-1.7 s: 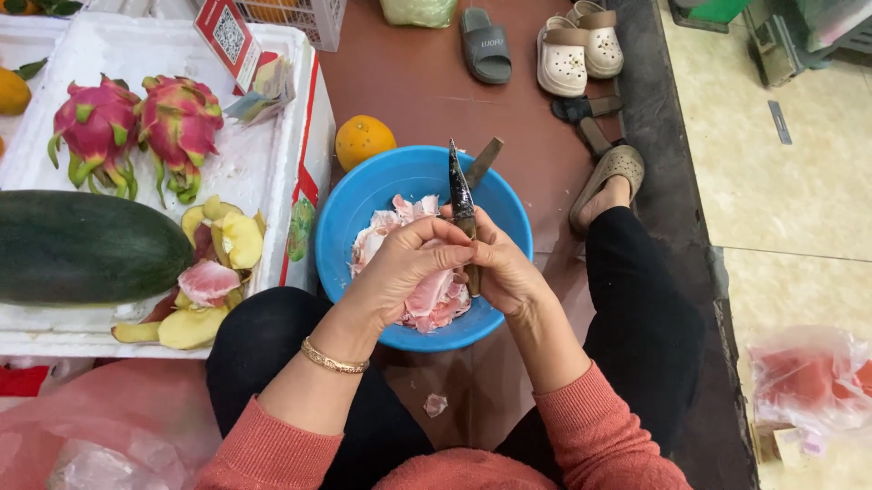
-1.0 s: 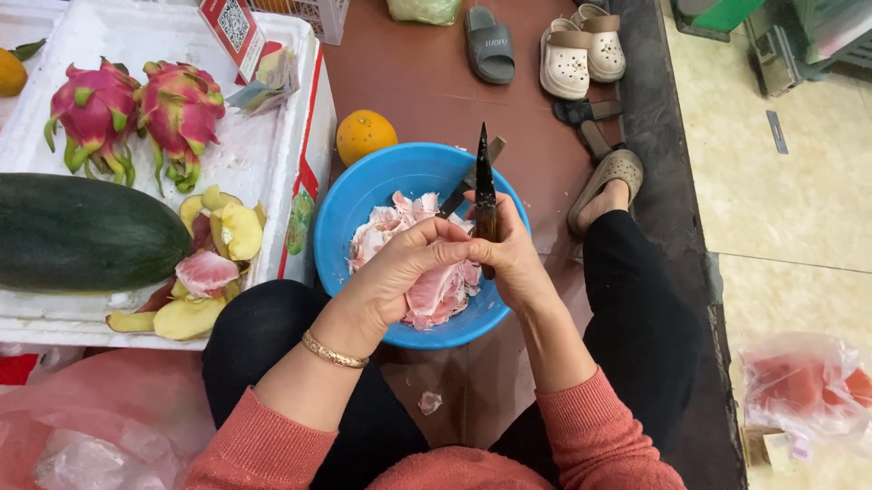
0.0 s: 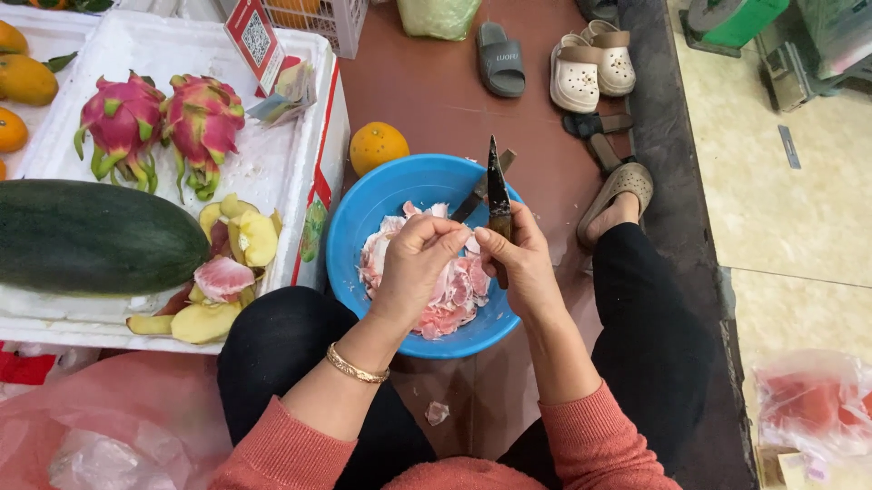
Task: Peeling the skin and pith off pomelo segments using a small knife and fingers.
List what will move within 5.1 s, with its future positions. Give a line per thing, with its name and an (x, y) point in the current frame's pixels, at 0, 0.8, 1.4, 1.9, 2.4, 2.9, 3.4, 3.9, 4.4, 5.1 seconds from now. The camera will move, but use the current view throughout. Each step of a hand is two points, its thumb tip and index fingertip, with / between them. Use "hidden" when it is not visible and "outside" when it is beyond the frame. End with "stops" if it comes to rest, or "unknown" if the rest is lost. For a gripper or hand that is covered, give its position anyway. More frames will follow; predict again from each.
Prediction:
small pointed knife with dark blade: (499, 212) (450, 295) (448, 294) (441, 284) (444, 272) (418, 217) (387, 227) (427, 262) (426, 257) (439, 256)
pink pomelo segment: (441, 269) (405, 232) (406, 233) (417, 239) (403, 232) (383, 195) (345, 204) (377, 211) (394, 224) (392, 226)
left hand: (471, 235)/(469, 231) (384, 194)/(391, 181) (389, 196)/(398, 198) (396, 205)/(412, 200) (387, 199)/(400, 193) (362, 172)/(376, 154) (319, 165)/(332, 173) (352, 165)/(364, 175) (370, 187)/(388, 183) (369, 187)/(389, 183)
right hand: (478, 232)/(490, 201) (458, 312)/(455, 252) (442, 314)/(441, 264) (432, 301)/(433, 249) (435, 282)/(433, 230) (434, 232)/(410, 205) (389, 241)/(371, 204) (419, 278)/(412, 227) (416, 274)/(416, 217) (426, 273)/(431, 215)

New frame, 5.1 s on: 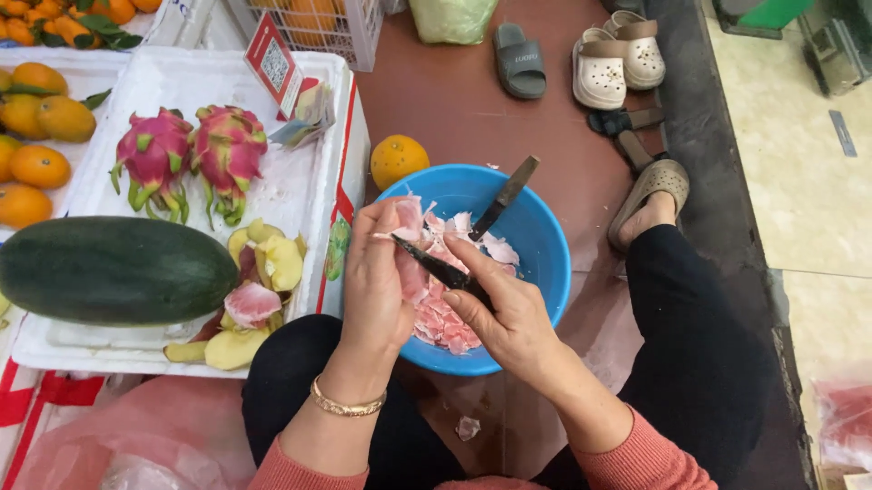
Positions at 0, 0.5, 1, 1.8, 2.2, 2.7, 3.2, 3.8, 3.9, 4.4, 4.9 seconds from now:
small pointed knife with dark blade: (458, 279) (465, 282) (464, 279) (451, 253) (464, 279) (457, 251) (478, 251) (478, 271) stops
pink pomelo segment: (410, 250) (404, 243) (404, 246) (427, 259) (430, 259) (446, 264) (447, 266) (421, 271) stops
left hand: (385, 214)/(405, 208) (373, 205)/(393, 196) (375, 211)/(392, 206) (406, 224)/(413, 227) (410, 228)/(426, 205) (428, 231)/(437, 211) (433, 224)/(442, 205) (415, 230)/(415, 241) (423, 232)/(421, 240) (427, 227)/(420, 252) (419, 231)/(430, 214)
right hand: (446, 297)/(449, 238) (451, 302)/(452, 249) (451, 295)/(452, 244) (446, 264)/(437, 223) (463, 295)/(455, 230) (463, 270)/(452, 242) (495, 244)/(479, 222) (468, 290)/(466, 231) (469, 289)/(468, 231) (471, 293)/(469, 232) (465, 289)/(467, 229)

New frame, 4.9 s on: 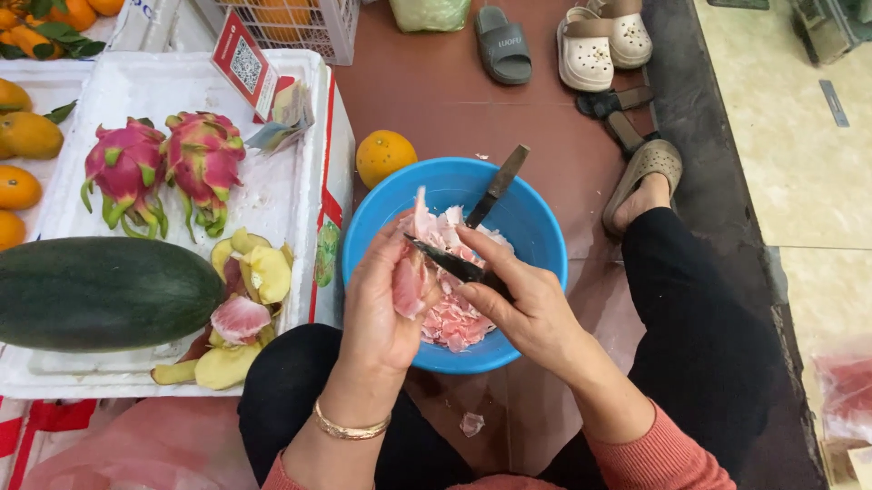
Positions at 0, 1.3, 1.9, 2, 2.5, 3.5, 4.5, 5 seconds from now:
small pointed knife with dark blade: (471, 272) (475, 249) (509, 248) (518, 251) (496, 251) (472, 328) stops
pink pomelo segment: (410, 278) (435, 283) (440, 290) (443, 286) (444, 290) (442, 284) (422, 273) (434, 275)
left hand: (409, 232)/(420, 214) (426, 241)/(430, 232) (443, 258)/(456, 242) (450, 268)/(458, 246) (450, 268)/(463, 258) (421, 237)/(450, 240) (399, 222)/(415, 247) (410, 231)/(428, 243)
right hand: (459, 291)/(458, 228) (481, 261)/(458, 232) (527, 240)/(496, 218) (534, 242)/(503, 220) (508, 240)/(483, 216) (470, 272)/(462, 237) (438, 280)/(438, 279) (455, 279)/(449, 281)

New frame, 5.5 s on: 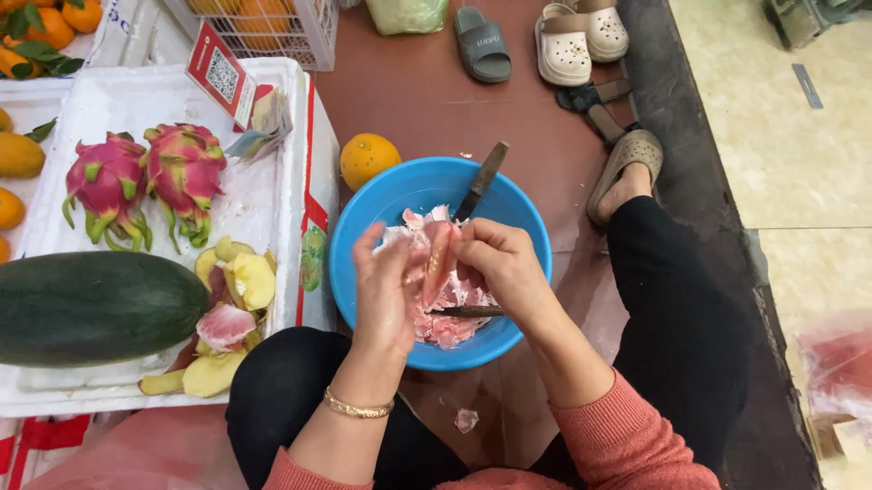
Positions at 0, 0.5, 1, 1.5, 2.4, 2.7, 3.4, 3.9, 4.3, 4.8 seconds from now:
pink pomelo segment: (437, 261) (441, 261) (408, 254) (402, 254) (396, 251) (408, 253) (391, 253) (354, 234) (416, 230) (413, 241)
left hand: (400, 237)/(378, 224) (440, 239)/(451, 218) (379, 233)/(410, 214) (382, 249)/(394, 204) (385, 231)/(370, 200) (383, 230)/(386, 200) (372, 226)/(378, 210) (348, 217)/(323, 203) (427, 250)/(401, 213) (436, 254)/(408, 214)
right hand: (459, 248)/(457, 263) (447, 260)/(451, 279) (456, 265)/(459, 287) (417, 274)/(418, 272) (422, 282)/(427, 283) (462, 253)/(462, 255) (439, 263)/(443, 260) (413, 288)/(415, 266) (440, 237)/(444, 192) (450, 234)/(447, 226)

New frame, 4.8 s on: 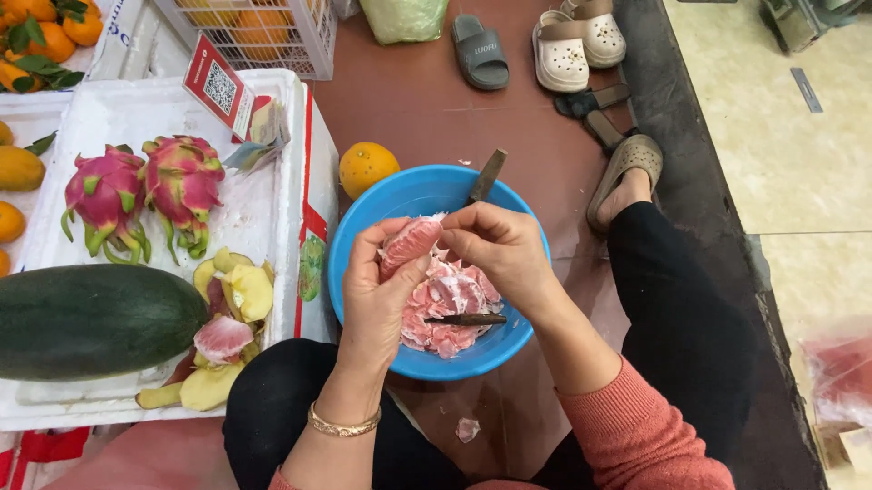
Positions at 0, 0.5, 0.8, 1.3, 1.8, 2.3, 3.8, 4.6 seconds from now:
pink pomelo segment: (410, 245) (423, 253) (422, 257) (435, 268) (424, 274) (389, 263) (415, 274) (342, 239)
left hand: (433, 258)/(405, 218) (441, 265)/(431, 229) (432, 253)/(431, 227) (416, 248)/(434, 227) (422, 246)/(430, 226) (366, 232)/(385, 222) (402, 231)/(423, 227) (286, 229)/(334, 193)
right hand: (447, 237)/(443, 230) (456, 238)/(451, 238) (451, 246)/(447, 247) (462, 240)/(455, 241) (439, 244)/(439, 244) (441, 264)/(445, 272) (437, 268)/(436, 276) (419, 287)/(421, 259)

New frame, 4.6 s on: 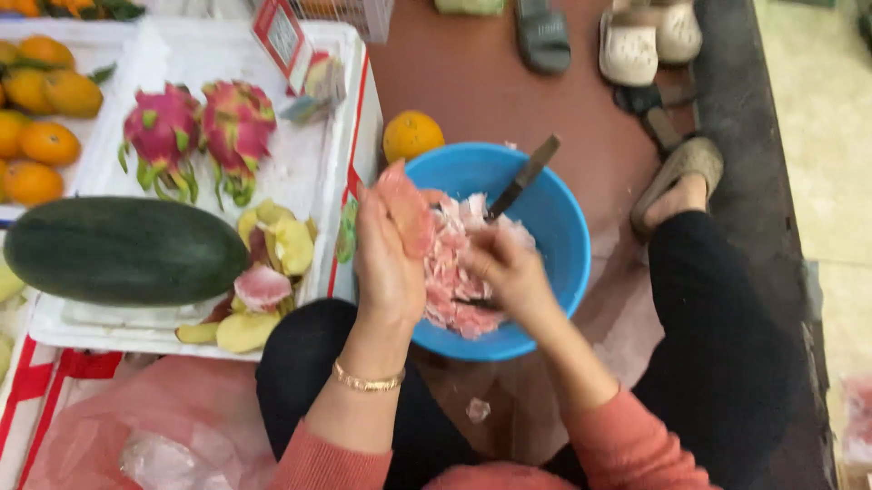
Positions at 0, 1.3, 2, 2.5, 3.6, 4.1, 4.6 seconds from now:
pink pomelo segment: (406, 211) (466, 245) (473, 253) (470, 253) (454, 248) (463, 254) (466, 254)
left hand: (356, 193)/(403, 165) (462, 222)/(464, 196) (473, 230)/(474, 206) (463, 230)/(471, 209) (445, 219)/(465, 203) (449, 227)/(467, 211) (458, 227)/(467, 208)
right hand: (465, 271)/(470, 245) (489, 253)/(482, 253) (493, 256)/(485, 252) (498, 253)/(491, 251) (497, 260)/(495, 266) (484, 269)/(482, 266) (489, 265)/(486, 261)

